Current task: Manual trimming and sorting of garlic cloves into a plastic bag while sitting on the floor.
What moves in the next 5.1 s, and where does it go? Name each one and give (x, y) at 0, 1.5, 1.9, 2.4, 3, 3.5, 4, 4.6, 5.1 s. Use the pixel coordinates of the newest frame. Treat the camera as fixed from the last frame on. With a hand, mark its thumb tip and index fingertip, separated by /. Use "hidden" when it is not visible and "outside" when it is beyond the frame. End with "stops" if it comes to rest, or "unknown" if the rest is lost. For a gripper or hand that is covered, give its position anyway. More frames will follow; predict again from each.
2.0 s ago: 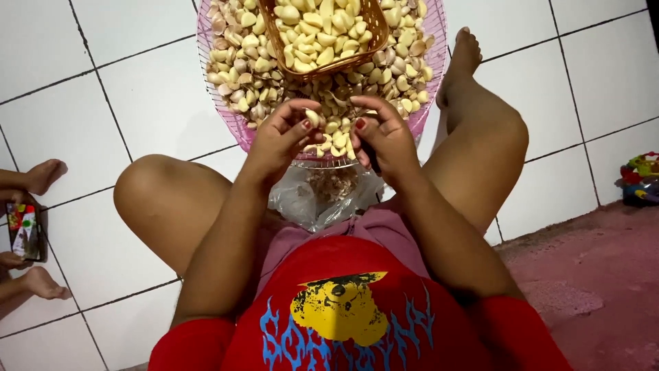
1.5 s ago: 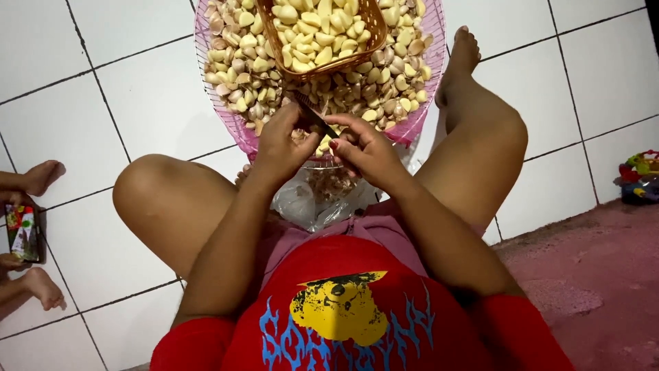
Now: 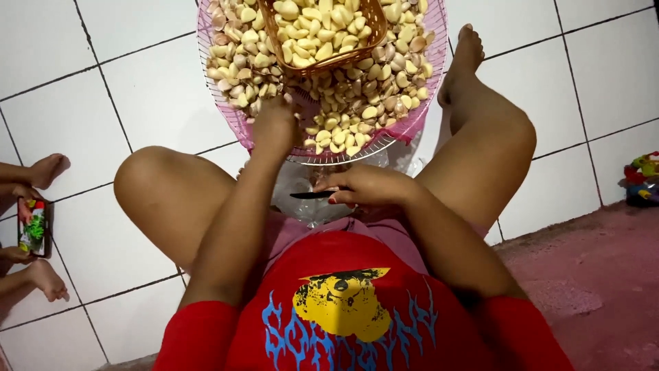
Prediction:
small black knife: (321, 195) (344, 126) (346, 111) (321, 118) (320, 114) (322, 114) (345, 105) (340, 109) (331, 111)
garlic clove: hidden hidden (309, 93) (315, 101) (317, 104) (317, 103) (322, 110) (322, 118) (315, 109)
left hand: (294, 127)/(298, 115) (296, 118)/(295, 111) (305, 106)/(304, 89) (305, 106)/(316, 87) (317, 113)/(312, 97) (315, 113)/(308, 101) (322, 118)/(314, 103) (321, 116)/(322, 111) (315, 115)/(311, 102)
right hand: (331, 200)/(316, 191) (359, 143)/(352, 128) (360, 130)/(357, 111) (335, 135)/(328, 102) (334, 131)/(325, 101) (338, 131)/(328, 100) (333, 125)/(343, 105) (332, 128)/(332, 114) (342, 130)/(333, 101)

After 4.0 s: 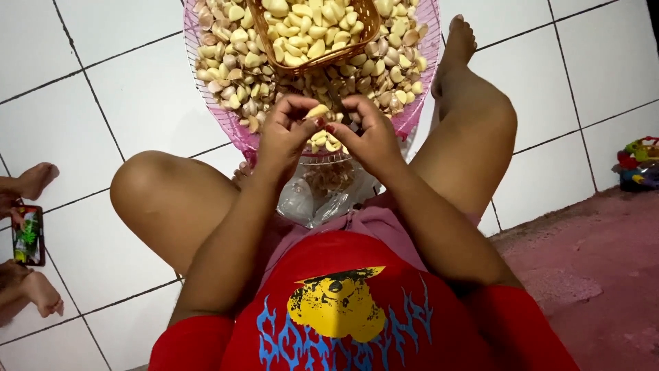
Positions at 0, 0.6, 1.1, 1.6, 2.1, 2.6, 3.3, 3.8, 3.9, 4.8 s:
small black knife: (341, 105) (336, 110) (327, 112) (323, 121) (327, 117) (332, 135) (337, 115) (320, 132) (319, 132) (344, 130)
garlic clove: (317, 111) (318, 120) (310, 110) (313, 110) (311, 112) (310, 115) (322, 131) (305, 112) (306, 112) (322, 113)
left hand: (318, 120)/(309, 104) (317, 117)/(318, 112) (311, 116)/(306, 103) (308, 117)/(307, 105) (312, 121)/(305, 114) (308, 115)/(310, 106) (319, 129)/(321, 120) (305, 110)/(308, 109) (305, 110)/(309, 110) (328, 123)/(318, 104)
right hand: (329, 126)/(338, 105) (329, 129)/(328, 115) (339, 131)/(328, 102) (333, 139)/(318, 107) (335, 132)/(328, 104) (340, 139)/(326, 122) (344, 127)/(333, 97) (330, 147)/(317, 115) (329, 146)/(316, 115) (343, 125)/(336, 108)

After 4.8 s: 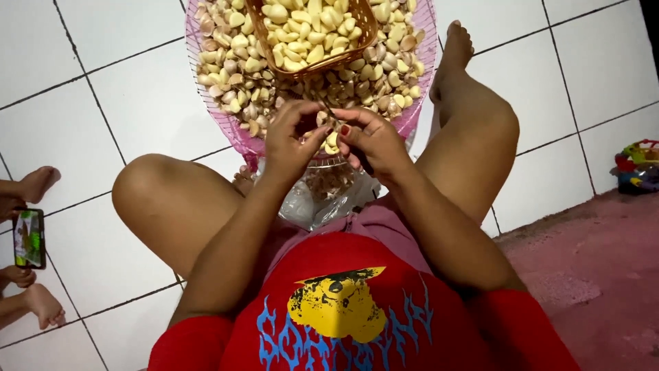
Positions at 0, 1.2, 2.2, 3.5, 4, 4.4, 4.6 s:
small black knife: (343, 134) (318, 133) (341, 130) (319, 167) (328, 191) (328, 199) (333, 195)
garlic clove: (321, 117) (304, 104) (314, 117) hidden hidden hidden hidden
left hand: (327, 127)/(317, 108) (306, 113)/(301, 94) (314, 121)/(316, 112) (276, 72)/(262, 33) (308, 127)/(315, 121) (320, 134)/(320, 129) (330, 132)/(326, 127)
right hand: (342, 129)/(335, 113) (328, 148)/(329, 101) (348, 134)/(334, 112) (343, 171)/(323, 160) (338, 202)/(331, 186) (340, 210)/(330, 201) (343, 206)/(325, 196)

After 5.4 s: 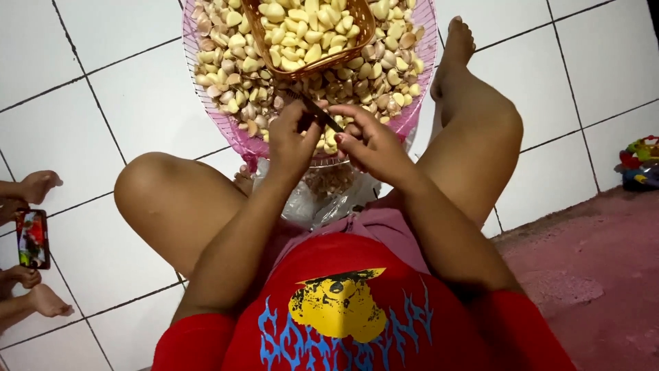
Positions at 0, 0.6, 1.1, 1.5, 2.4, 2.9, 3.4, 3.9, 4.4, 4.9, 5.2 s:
small black knife: (325, 117) (319, 119) (331, 117) (334, 114) (315, 121) (317, 115) (337, 128) (340, 136) (360, 141) stops
garlic clove: hidden (314, 104) (317, 103) (318, 103) hidden hidden hidden hidden (333, 126) (334, 131) (338, 140)
left hand: (320, 118)/(320, 106) (314, 118)/(314, 120) (323, 116)/(317, 114) (312, 110)/(312, 99) (311, 121)/(314, 104) (316, 125)/(313, 120) (328, 129)/(326, 122) (332, 128)/(325, 116) (326, 135)/(321, 122) (332, 144)/(332, 126) (338, 148)/(334, 133)
right hand: (342, 138)/(332, 107) (327, 132)/(316, 104) (338, 121)/(333, 105) (342, 118)/(332, 104) (328, 134)/(321, 105) (324, 132)/(320, 108) (348, 136)/(340, 114) (347, 137)/(340, 116) (362, 147)/(359, 124) (362, 149)/(354, 131) (370, 150)/(359, 137)

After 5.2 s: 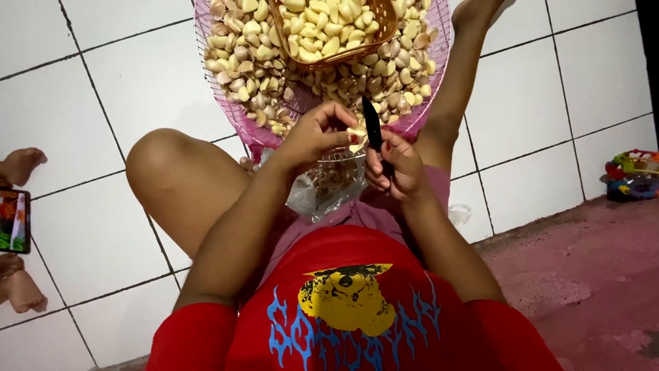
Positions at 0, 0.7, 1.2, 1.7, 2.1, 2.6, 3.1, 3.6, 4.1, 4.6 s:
small black knife: (375, 134) (339, 183) (332, 185) (333, 179) (332, 179) (330, 176) (326, 180) (325, 180) (323, 176) (324, 170)
garlic clove: hidden hidden hidden hidden hidden hidden hidden (195, 97) (223, 95) (239, 117)
left hand: (356, 139)/(352, 124) (303, 59)/(306, 62) (207, 22)/(214, 14) (210, 82)/(218, 77) (277, 116)/(275, 113) (292, 117)/(292, 112) (282, 121)/(285, 111) (189, 98)/(187, 99) (219, 99)/(214, 100) (242, 116)/(233, 115)
right hand: (384, 144)/(375, 129) (349, 188)/(333, 177) (345, 194)/(332, 179) (342, 187)/(333, 170) (342, 189)/(331, 172) (341, 188)/(330, 174) (335, 190)/(322, 175) (335, 187)/(324, 172) (333, 185)/(321, 171) (335, 181)/(324, 166)

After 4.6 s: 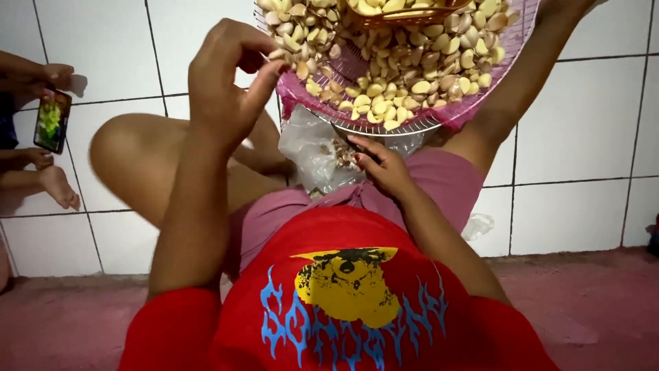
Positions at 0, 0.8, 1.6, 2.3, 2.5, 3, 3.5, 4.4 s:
small black knife: (352, 143) (362, 152) (378, 146) (380, 128) (377, 129) (381, 121) (393, 118) (370, 111)
garlic clove: (278, 55) (347, 92) (385, 114) (373, 98) (371, 102) (372, 101) (377, 85) hidden
left hand: (281, 55)/(273, 52) (341, 106)/(343, 97) (378, 118)/(390, 108) (366, 107)/(367, 99) (369, 107)/(370, 100) (370, 99)/(373, 94) (369, 99)/(380, 75) (365, 107)/(361, 102)
right hand: (360, 157)/(353, 139) (366, 161)/(359, 142) (379, 156)/(396, 118) (383, 141)/(382, 113) (381, 141)/(379, 114) (388, 131)/(386, 108) (396, 125)/(394, 101) (377, 129)/(381, 100)

